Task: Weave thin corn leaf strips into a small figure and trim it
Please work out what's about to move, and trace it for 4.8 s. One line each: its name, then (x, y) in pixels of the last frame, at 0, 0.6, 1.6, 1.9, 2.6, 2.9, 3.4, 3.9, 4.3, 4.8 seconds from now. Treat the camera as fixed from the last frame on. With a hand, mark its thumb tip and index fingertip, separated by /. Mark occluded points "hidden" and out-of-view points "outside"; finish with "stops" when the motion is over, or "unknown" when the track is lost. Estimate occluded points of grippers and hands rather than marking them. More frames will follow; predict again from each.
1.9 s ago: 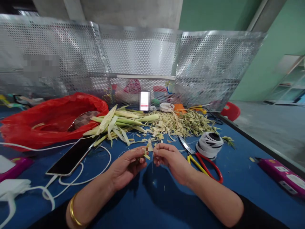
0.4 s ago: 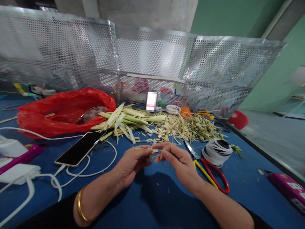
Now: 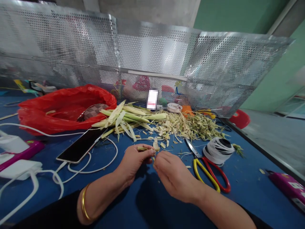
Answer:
small woven corn leaf figure: (149, 150) hidden (156, 178) (154, 177) (154, 178) (154, 178) (155, 181) stops
left hand: (158, 151)/(154, 151) (154, 162)/(156, 163) (149, 182)/(147, 185) (147, 174)/(143, 181) (149, 183)/(148, 168) (147, 169)/(145, 175) (153, 168)/(147, 172) (158, 165)/(154, 172) (156, 173)/(158, 173) (157, 172)/(155, 174)
right hand: (157, 167)/(160, 176) (167, 154)/(167, 163) (166, 166)/(167, 176) (160, 167)/(161, 177) (162, 168)/(163, 178) (161, 169)/(163, 178) (161, 170)/(162, 179) (163, 171)/(161, 180) (161, 168)/(161, 181) (160, 165)/(158, 164)

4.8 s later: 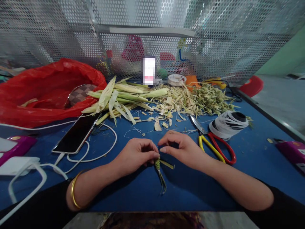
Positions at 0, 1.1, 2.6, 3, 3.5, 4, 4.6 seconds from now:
small woven corn leaf figure: (158, 165) (158, 160) stops
left hand: (160, 155)/(157, 156) (158, 152)/(157, 151) (155, 146)/(156, 148) (156, 146)/(156, 148) (156, 147)/(156, 149) stops
right hand: (163, 148)/(160, 147) (164, 148)/(158, 139) (165, 145)/(164, 148) (163, 146)/(162, 151) (162, 146)/(164, 151) (164, 147)/(161, 142) (161, 147)/(159, 144)

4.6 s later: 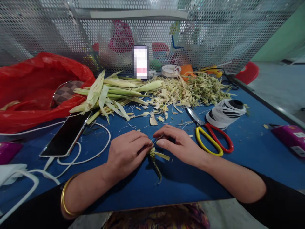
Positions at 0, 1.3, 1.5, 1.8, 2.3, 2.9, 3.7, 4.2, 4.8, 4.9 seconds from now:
small woven corn leaf figure: (152, 153) (154, 152) (153, 152) (155, 152) (153, 155) (150, 157) (150, 153) (151, 153) (148, 149) (147, 150)
left hand: (151, 144)/(151, 146) (145, 146)/(145, 151) (146, 147)/(146, 150) (152, 142)/(150, 145) (152, 141)/(149, 146) (154, 146)/(153, 146) (155, 140)/(153, 142) (153, 145)/(152, 146) (149, 141)/(151, 141) (149, 142)/(150, 141)
right hand: (156, 142)/(154, 139) (163, 135)/(166, 139) (162, 133)/(164, 139) (157, 136)/(162, 143) (158, 141)/(161, 147) (152, 142)/(154, 146) (158, 142)/(158, 145) (157, 141)/(151, 133) (158, 144)/(150, 137) (158, 145)/(150, 138)

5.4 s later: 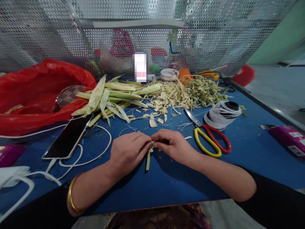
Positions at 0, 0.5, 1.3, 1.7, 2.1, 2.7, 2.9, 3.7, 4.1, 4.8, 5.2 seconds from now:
small woven corn leaf figure: (150, 150) (151, 147) (147, 144) (149, 143) (148, 148) (147, 147) (147, 150) (140, 132) (136, 132) (133, 127) (128, 125)
scissors with red and yellow handles: (200, 127) (200, 127) (200, 127) (200, 127) (200, 127) (200, 127) (200, 127) (200, 127) (200, 127) (212, 138) (175, 153)
left hand: (151, 143)/(150, 144) (151, 143)/(149, 144) (145, 139)/(144, 142) (148, 138)/(143, 144) (151, 140)/(150, 146) (149, 136)/(148, 141) (144, 124)/(142, 127) (146, 131)/(144, 135) (142, 129)/(140, 137) (140, 123)/(138, 129) (135, 119)/(132, 129)
right hand: (154, 144)/(150, 143) (161, 135)/(160, 137) (164, 133)/(168, 142) (159, 138)/(163, 145) (158, 141)/(163, 147) (150, 144)/(153, 145) (147, 135)/(154, 139) (154, 123)/(158, 129) (167, 121)/(170, 121) (203, 148)/(197, 130) (183, 166)/(165, 149)

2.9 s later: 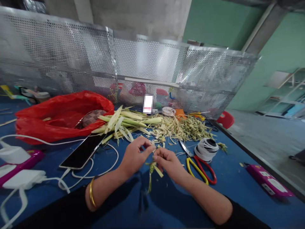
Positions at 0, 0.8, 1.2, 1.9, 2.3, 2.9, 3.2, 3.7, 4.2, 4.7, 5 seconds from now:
small woven corn leaf figure: (152, 168) (147, 153) (144, 152) (142, 148) (139, 145) (140, 145) (139, 145) (140, 146) (142, 148) stops
scissors with red and yellow handles: (192, 158) (192, 158) (192, 158) (201, 166) (172, 172) (161, 167) (161, 165) (162, 171) (161, 167) (160, 167) (166, 154)
left hand: (152, 146)/(150, 149) (153, 152)/(150, 156) (149, 151)/(146, 157) (148, 146)/(145, 151) (145, 142)/(142, 149) (145, 141)/(141, 148) (144, 140)/(144, 144) (144, 142)/(145, 145) (146, 145)/(148, 148) (147, 144)/(147, 146) (146, 143)/(146, 145)
right hand: (153, 155)/(157, 160) (159, 146)/(161, 152) (167, 147)/(169, 147) (194, 172)/(190, 158) (178, 177)/(165, 169) (162, 169)/(155, 169) (163, 169)/(156, 169) (164, 173)/(156, 174) (154, 169)/(155, 173) (153, 168)/(156, 173) (166, 151)/(159, 154)

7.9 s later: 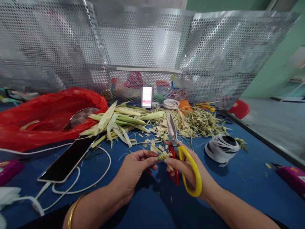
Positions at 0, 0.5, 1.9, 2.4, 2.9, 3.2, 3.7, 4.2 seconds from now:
small woven corn leaf figure: (163, 156) (159, 156) (140, 134) (139, 133) (139, 132) (141, 134) (144, 140) (145, 142)
scissors with red and yellow handles: (177, 149) (175, 154) (176, 162) (176, 163) (177, 163) (182, 156) (178, 162) (178, 163)
left hand: (159, 158)/(157, 157) (163, 161)/(160, 159) (139, 137)/(139, 136) (139, 137)/(139, 135) (139, 135)/(137, 134) (142, 135)/(143, 136) (147, 147)/(152, 146) (145, 151)/(154, 146)
right hand: (164, 158)/(167, 146) (162, 162)/(165, 149) (167, 170)/(166, 163) (169, 172)/(165, 160) (169, 175)/(164, 164) (175, 165)/(172, 147) (173, 172)/(168, 149) (182, 168)/(168, 152)

